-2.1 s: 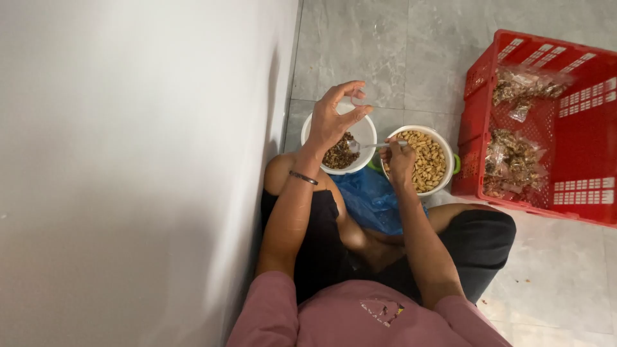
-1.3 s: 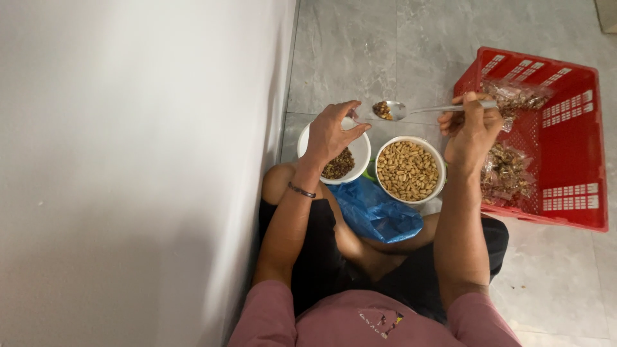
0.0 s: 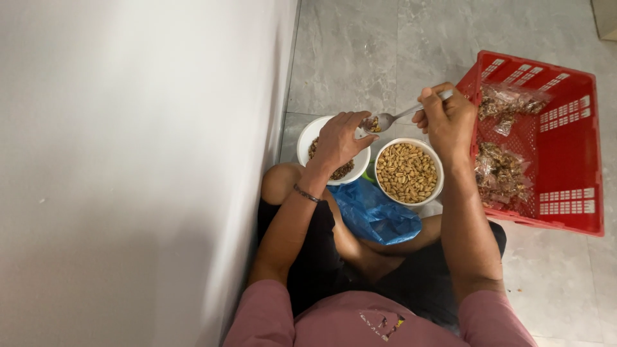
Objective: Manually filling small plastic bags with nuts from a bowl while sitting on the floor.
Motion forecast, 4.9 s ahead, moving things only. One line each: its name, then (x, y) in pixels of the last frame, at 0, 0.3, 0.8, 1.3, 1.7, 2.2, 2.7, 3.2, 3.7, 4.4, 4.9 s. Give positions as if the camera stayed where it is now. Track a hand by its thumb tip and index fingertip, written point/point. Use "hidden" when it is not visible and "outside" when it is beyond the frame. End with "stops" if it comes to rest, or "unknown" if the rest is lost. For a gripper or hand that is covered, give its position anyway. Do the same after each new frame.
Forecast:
metal spoon: (408, 111) (392, 115) (395, 116) (408, 123) (355, 164) stops
small clear zip bag: (366, 127) (363, 128) (363, 125) (364, 121) (357, 114) (369, 127) (367, 136) (356, 134) stops
left hand: (376, 137)/(370, 112) (372, 138)/(362, 113) (373, 131)/(364, 111) (378, 133)/(372, 111) (367, 122)/(362, 105) (383, 136)/(376, 116) (364, 127)/(361, 124) (356, 132)/(359, 120) (363, 133)/(366, 125) (357, 127)/(358, 124) (356, 129)/(358, 126)
right hand: (430, 88)/(423, 102) (402, 101)/(400, 113) (414, 117)/(408, 117) (442, 126)/(430, 122) (359, 167)/(356, 165) (362, 137)/(360, 146) (373, 137)/(361, 132) (359, 142)/(351, 145) (370, 132)/(364, 125) (364, 150)/(364, 147) (366, 147)/(366, 145)

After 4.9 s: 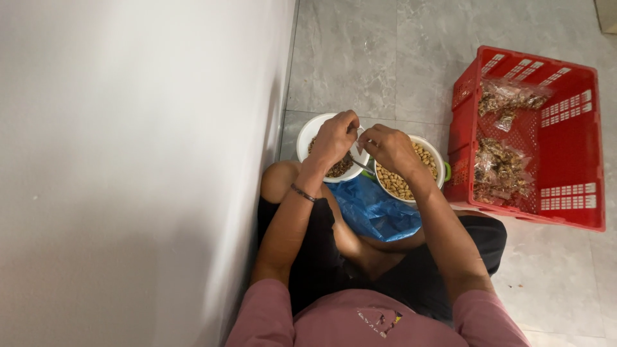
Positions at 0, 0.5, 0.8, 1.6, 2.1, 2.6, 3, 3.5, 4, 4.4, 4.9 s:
metal spoon: (359, 163) (359, 163) (359, 163) (359, 163) (359, 163) (357, 163) (358, 161) (359, 144) (360, 152) (364, 148) (366, 160)
small clear zip bag: (360, 134) (360, 141) (363, 142) (367, 141) (369, 138) (352, 119) (351, 112) (347, 109) stops
left hand: (355, 128)/(357, 124) (362, 157)/(368, 123) (371, 158)/(372, 127) (376, 155)/(376, 128) (375, 149)/(376, 130) (364, 127)/(361, 103) (360, 120)/(355, 95) (358, 117)/(351, 93) stops
right hand: (365, 146)/(365, 144) (363, 148)/(363, 139) (369, 149)/(368, 143) (377, 146)/(370, 141) (379, 143)/(372, 137) (366, 164)/(372, 159) (359, 164)/(359, 157) (369, 145)/(362, 142) (374, 148)/(365, 148) (375, 148)/(368, 146) (380, 154)/(372, 154)

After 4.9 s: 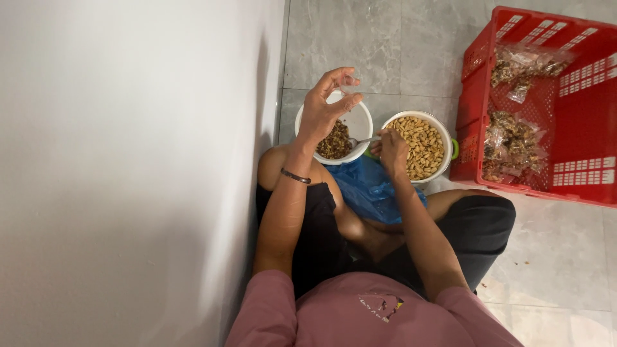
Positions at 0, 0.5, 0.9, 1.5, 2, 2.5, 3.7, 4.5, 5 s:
metal spoon: (370, 140) (384, 128) (440, 85) (429, 84) (418, 81) (414, 80) hidden hidden hidden
small clear zip bag: (349, 87) (350, 89) (354, 99) (365, 102) (364, 104) (359, 101) (367, 111) (406, 120) (404, 121)
left hand: (361, 97)/(353, 69) (363, 98)/(354, 71) (370, 106)/(359, 77) (382, 112)/(370, 83) (380, 111)/(369, 85) (379, 109)/(365, 85) (383, 120)/(378, 100) (402, 131)/(399, 112) (401, 133)/(402, 118)
right hand: (386, 133)/(377, 133) (420, 120)/(407, 120) (501, 70)/(480, 71) (477, 63)/(458, 68) (454, 59)/(438, 68) (449, 65)/(432, 72) (368, 163)/(371, 151) (403, 134)/(407, 128) (405, 132)/(407, 129)

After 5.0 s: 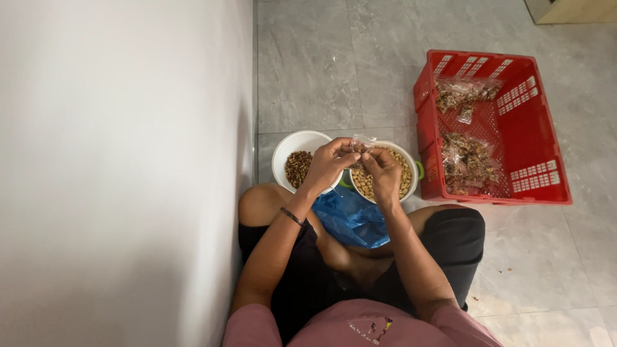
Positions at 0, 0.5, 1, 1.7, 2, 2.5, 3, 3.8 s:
small clear zip bag: (362, 147) (359, 158) (354, 159) (350, 148) (349, 149) (349, 148) (309, 123) (297, 118)
left hand: (360, 157)/(359, 145) (358, 150)/(359, 148) (357, 150)/(358, 149) (356, 150)/(353, 137) (354, 149)/(351, 136) (357, 158)/(352, 135) (317, 129)/(305, 113) (284, 115)/(288, 114)
right hand: (364, 156)/(365, 154) (366, 154)/(363, 154) (359, 157)/(361, 154) (356, 163)/(357, 165) (356, 162)/(355, 163) (358, 162)/(357, 162) (342, 181)/(340, 176) (376, 187)/(380, 180)

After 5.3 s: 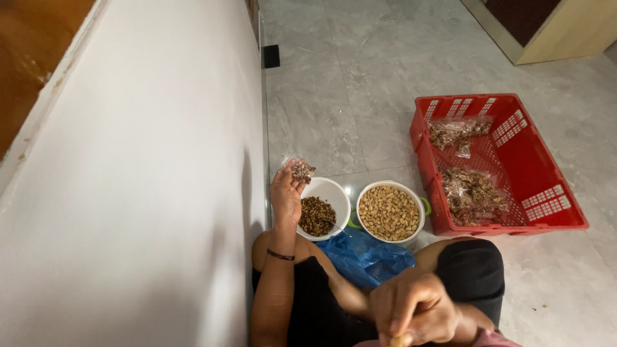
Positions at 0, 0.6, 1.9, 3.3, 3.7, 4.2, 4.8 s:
small clear zip bag: (299, 170) (302, 172) (294, 174) (322, 182) (301, 172) (313, 173) (315, 180)
left hand: (288, 170)/(292, 160) (291, 171)/(295, 164) (286, 172)/(288, 167) (319, 171)/(321, 175) (301, 169)/(302, 166) (304, 165)/(308, 163) (311, 166)/(316, 162)
right hand: (401, 340)/(398, 334) (382, 263)/(369, 272) (384, 236)/(382, 232) (327, 178)/(329, 184) (324, 295)/(310, 298) (403, 324)/(395, 303) (320, 171)/(320, 166)

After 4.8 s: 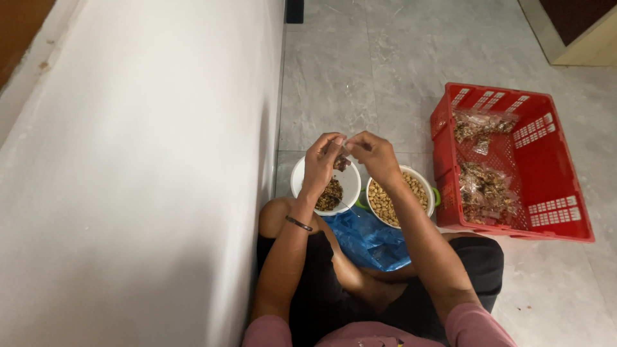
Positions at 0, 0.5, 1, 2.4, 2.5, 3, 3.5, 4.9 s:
small clear zip bag: (341, 156) (344, 145) (343, 148) (346, 145) (346, 144) (345, 154) (346, 158) (346, 160)
left hand: (341, 141)/(346, 138) (341, 148)/(336, 134) (340, 143)/(337, 138) (342, 148)/(336, 136) (340, 147)/(334, 136) (348, 147)/(342, 156) (345, 150)/(341, 161) (344, 156)/(345, 160)
right hand: (348, 148)/(349, 142) (352, 145)/(353, 142) (348, 146)/(349, 145) (348, 148)/(350, 151) (351, 146)/(350, 150) (347, 152)/(347, 152) (350, 158)/(344, 157) (349, 159)/(348, 154)

